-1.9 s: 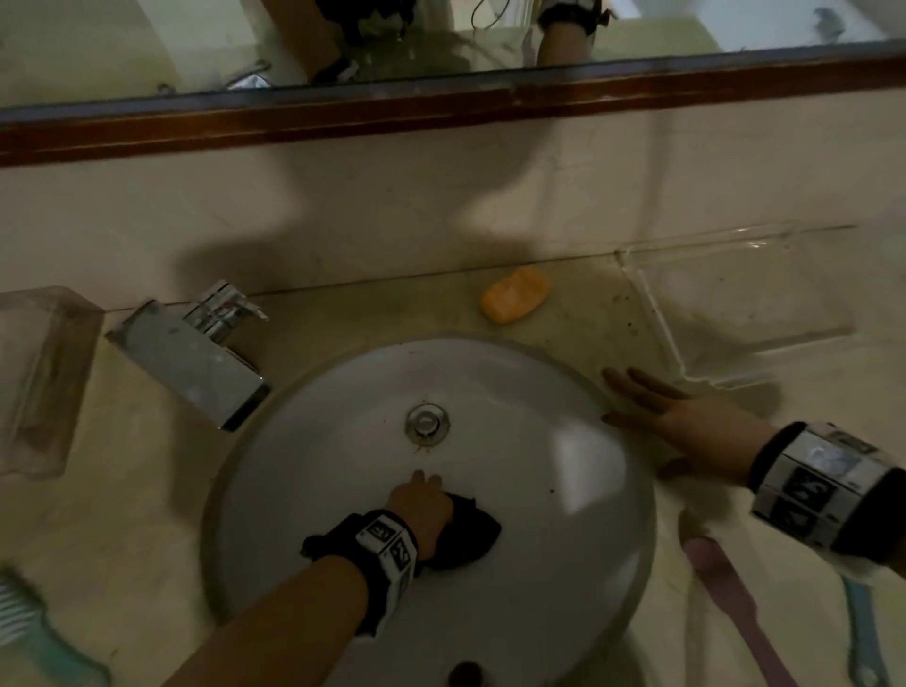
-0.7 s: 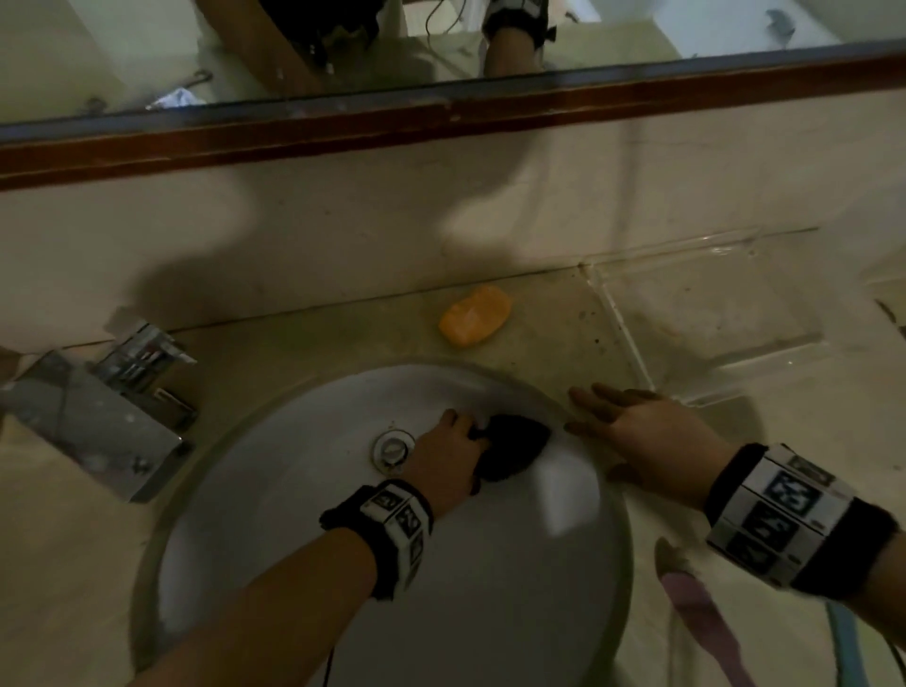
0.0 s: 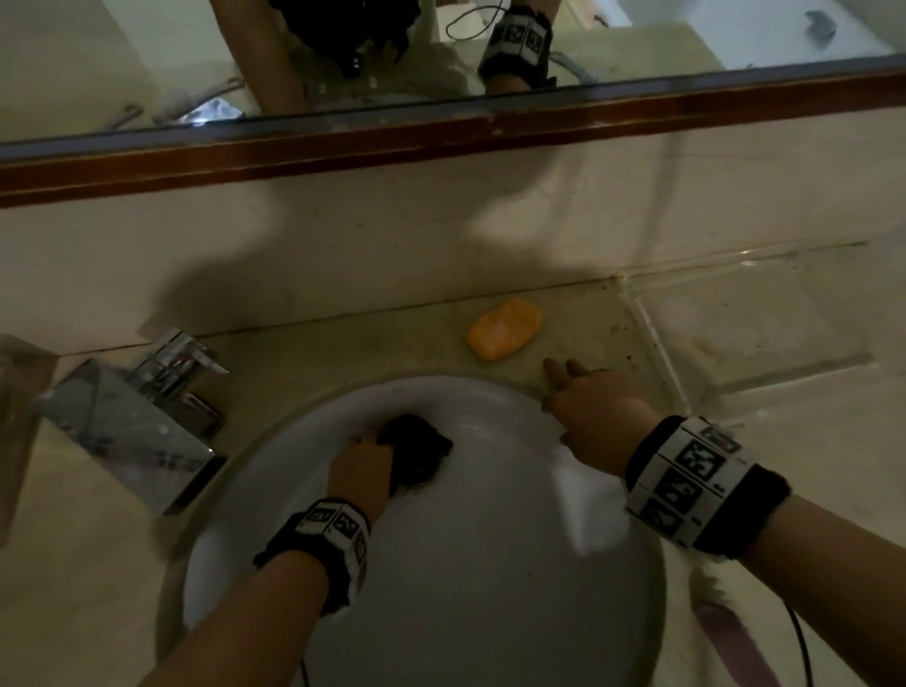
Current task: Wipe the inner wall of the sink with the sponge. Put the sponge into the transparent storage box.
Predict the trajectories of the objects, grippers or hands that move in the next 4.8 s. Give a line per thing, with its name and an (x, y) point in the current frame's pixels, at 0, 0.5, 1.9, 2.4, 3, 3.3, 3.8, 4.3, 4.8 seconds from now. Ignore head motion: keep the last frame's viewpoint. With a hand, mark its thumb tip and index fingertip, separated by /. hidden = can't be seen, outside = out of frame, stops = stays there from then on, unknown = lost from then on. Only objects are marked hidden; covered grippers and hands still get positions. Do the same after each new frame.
dark scouring sponge: (413, 450) (423, 534) (449, 537) (551, 512) (756, 338) (802, 282) (766, 318) (734, 337) (714, 356)
left hand: (389, 480)/(383, 465) (413, 526)/(406, 507) (342, 461)/(368, 425) (557, 543)/(530, 424) (769, 345)/(761, 300) (769, 279)/(829, 243) (763, 300)/(766, 274) (763, 335)/(710, 282) (723, 376)/(712, 338)
right hand: (565, 429)/(535, 395) (565, 441)/(539, 402) (451, 526)/(443, 478) (586, 470)/(579, 423) (866, 311)/(857, 273) (896, 232)/(806, 288) (808, 319)/(778, 287) (764, 332)/(756, 292) (741, 354)/(729, 294)

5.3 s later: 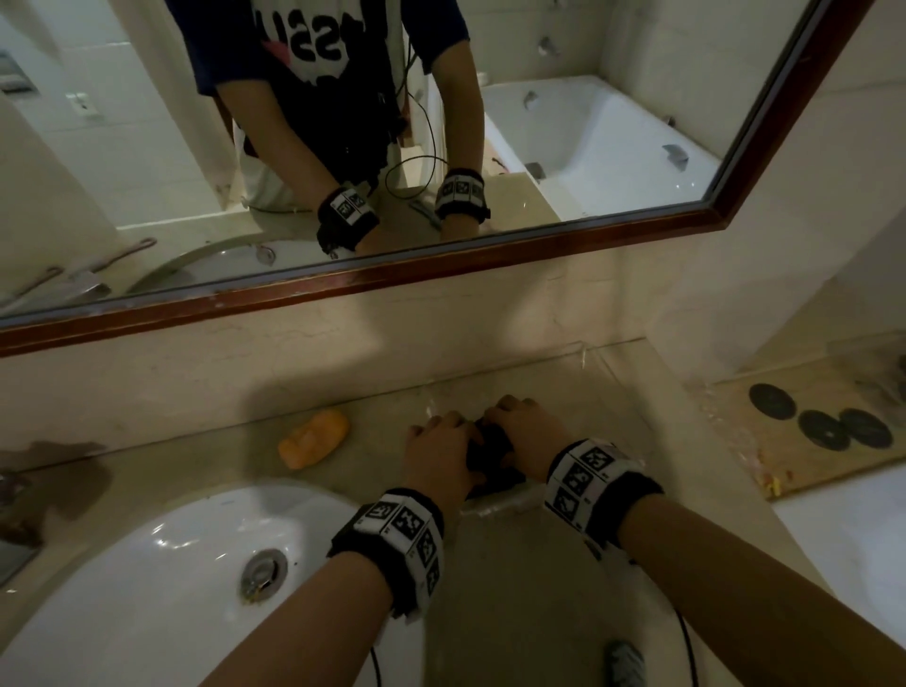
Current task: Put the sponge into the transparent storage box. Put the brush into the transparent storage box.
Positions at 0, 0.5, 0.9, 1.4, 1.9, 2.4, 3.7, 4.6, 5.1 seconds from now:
pink scrub brush: hidden outside outside outside (500, 599) (534, 380) (523, 395) (537, 393) (537, 393)
blue-teal scrub brush: (624, 666) (624, 666) (613, 672) (572, 572) (571, 507) (605, 379) (542, 377) (564, 389) (564, 389)
left hand: (485, 464)/(479, 437) (486, 599)/(451, 576) outside (495, 647)/(485, 597) (500, 547)/(495, 506) (523, 357)/(520, 323) (493, 374)/(483, 352) (262, 485)/(239, 437) (306, 458)/(299, 424)
right hand: (499, 457)/(483, 420) (606, 552)/(611, 511) outside/(630, 636) (606, 664)/(600, 574) (597, 586)/(602, 513) (611, 358)/(633, 319) (547, 352)/(559, 329) (251, 466)/(264, 448) (292, 428)/(312, 417)

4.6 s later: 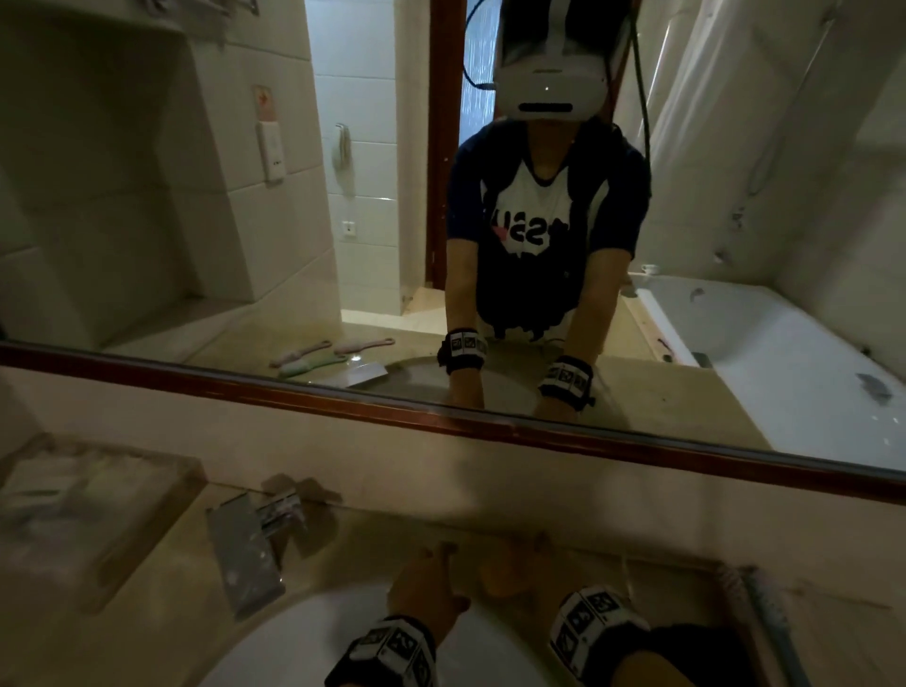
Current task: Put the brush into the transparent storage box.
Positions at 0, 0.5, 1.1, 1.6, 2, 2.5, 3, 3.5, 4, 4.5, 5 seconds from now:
orange soap bar: (505, 569) (506, 576) (583, 542) (689, 596) (678, 598) stops
left hand: (472, 598)/(454, 539) (501, 585)/(493, 547) (575, 556)/(567, 513) (689, 591)/(676, 558) (658, 589)/(650, 567) (641, 591)/(650, 562) outside outside outside outside outside
right hand: (488, 579)/(489, 563) (502, 551)/(510, 545) (610, 548)/(596, 502) (706, 595)/(699, 557) (706, 588)/(689, 576) (730, 605)/(721, 583) outside outside outside outside outside

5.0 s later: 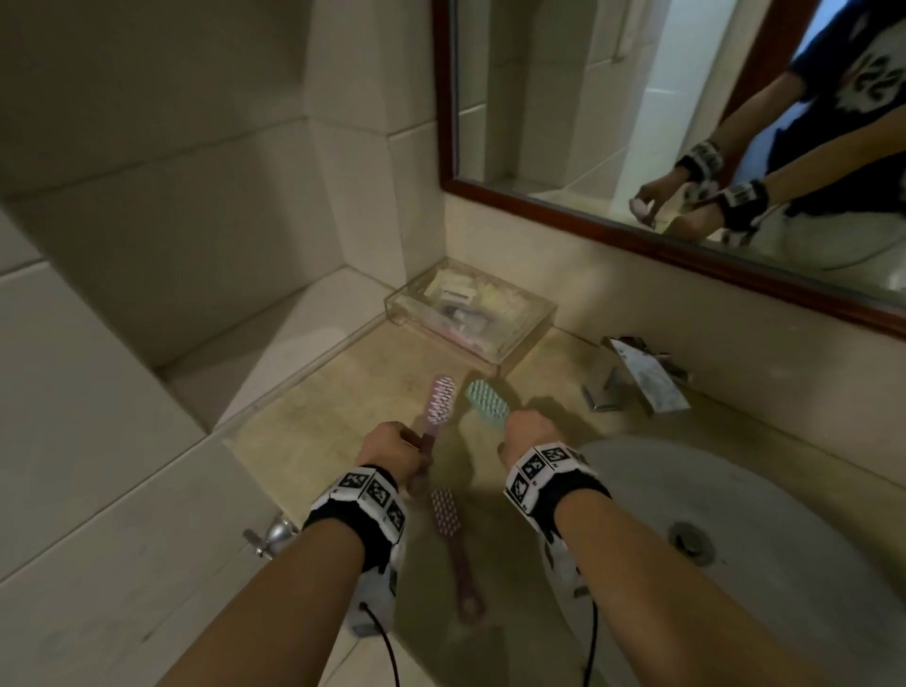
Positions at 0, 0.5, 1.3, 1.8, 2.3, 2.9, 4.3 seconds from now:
pink scrub brush: (432, 428) (611, 517) outside outside outside outside outside
mint green scrub brush: (497, 411) (677, 509) outside outside outside outside outside
left hand: (434, 456)/(428, 455) (609, 572)/(604, 556) outside outside outside outside outside
right hand: (510, 439)/(519, 439) (697, 558)/(695, 548) outside outside outside outside outside

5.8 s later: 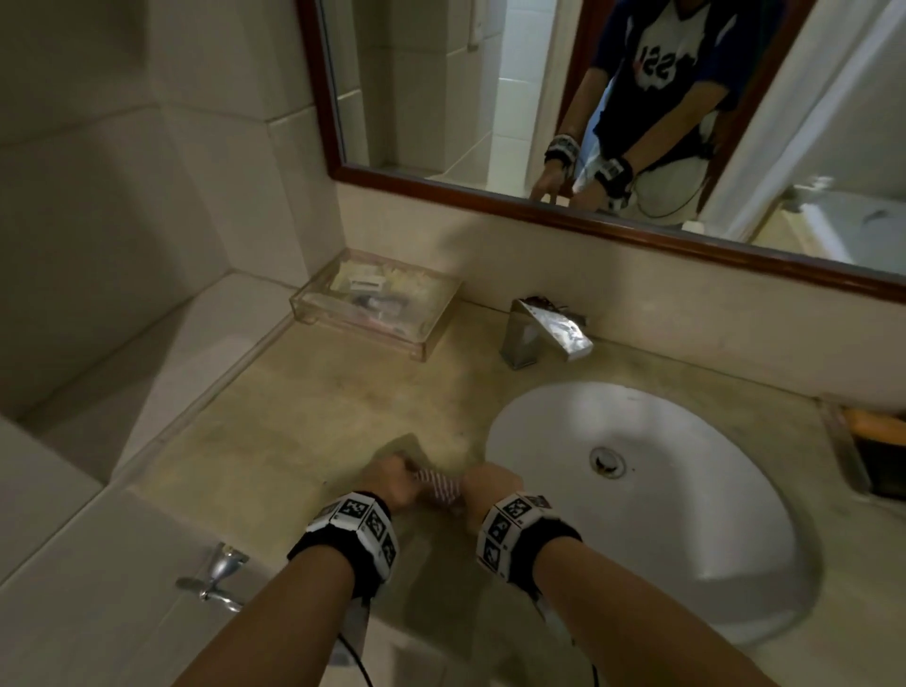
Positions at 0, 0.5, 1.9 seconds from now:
dusty pink scrub brush: (440, 486) (685, 480) outside
left hand: (429, 476)/(413, 468) (644, 471)/(625, 455) outside
right hand: (472, 494)/(471, 499) (688, 517)/(689, 492) outside

